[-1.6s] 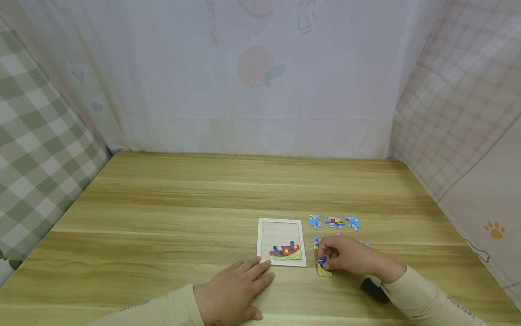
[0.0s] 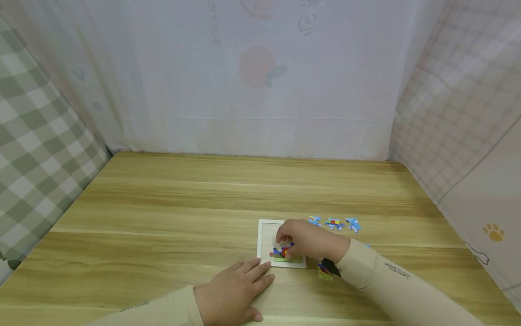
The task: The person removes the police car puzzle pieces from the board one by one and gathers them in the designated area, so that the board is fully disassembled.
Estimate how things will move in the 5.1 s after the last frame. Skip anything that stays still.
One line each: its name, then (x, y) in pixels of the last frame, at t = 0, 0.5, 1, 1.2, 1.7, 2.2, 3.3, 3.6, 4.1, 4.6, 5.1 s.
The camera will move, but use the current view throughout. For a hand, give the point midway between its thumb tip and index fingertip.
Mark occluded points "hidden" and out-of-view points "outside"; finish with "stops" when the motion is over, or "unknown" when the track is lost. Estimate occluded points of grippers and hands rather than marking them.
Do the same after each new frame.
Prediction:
blue, red and green edge puzzle piece with wheel: (281, 254) (281, 254) (280, 254) (280, 254) (280, 255) (281, 254) (282, 251) (289, 242) (313, 234) (335, 243) (346, 259)
right hand: (288, 254) (285, 257) (284, 259) (284, 259) (284, 259) (286, 259) (283, 251) (291, 242) (316, 235) (337, 242) (348, 260)

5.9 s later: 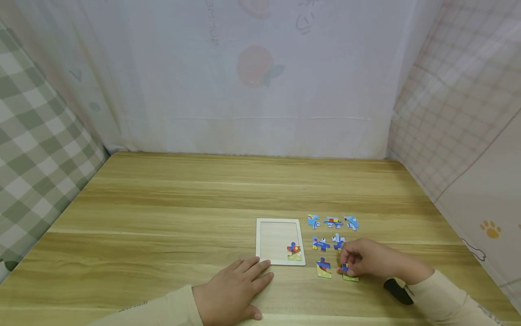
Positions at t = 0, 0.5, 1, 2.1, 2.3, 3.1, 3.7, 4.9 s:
corner puzzle piece with red wheel: (294, 252) (294, 252) (294, 252) (294, 252) (294, 252) (293, 252) (293, 251) (338, 243)
left hand: (273, 299) (272, 299) (272, 298) (273, 294) (273, 279) (268, 246) stops
right hand: (351, 274) (351, 273) (347, 270) (307, 247) (305, 249) (297, 255) (300, 255) (343, 242)

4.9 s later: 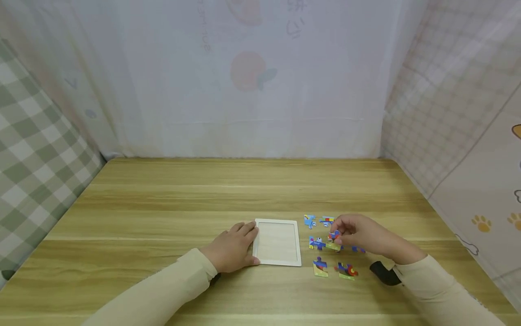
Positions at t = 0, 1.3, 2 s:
corner puzzle piece with red wheel: (334, 241) (370, 268) (368, 267)
right hand: (339, 241) (376, 269) (373, 270)

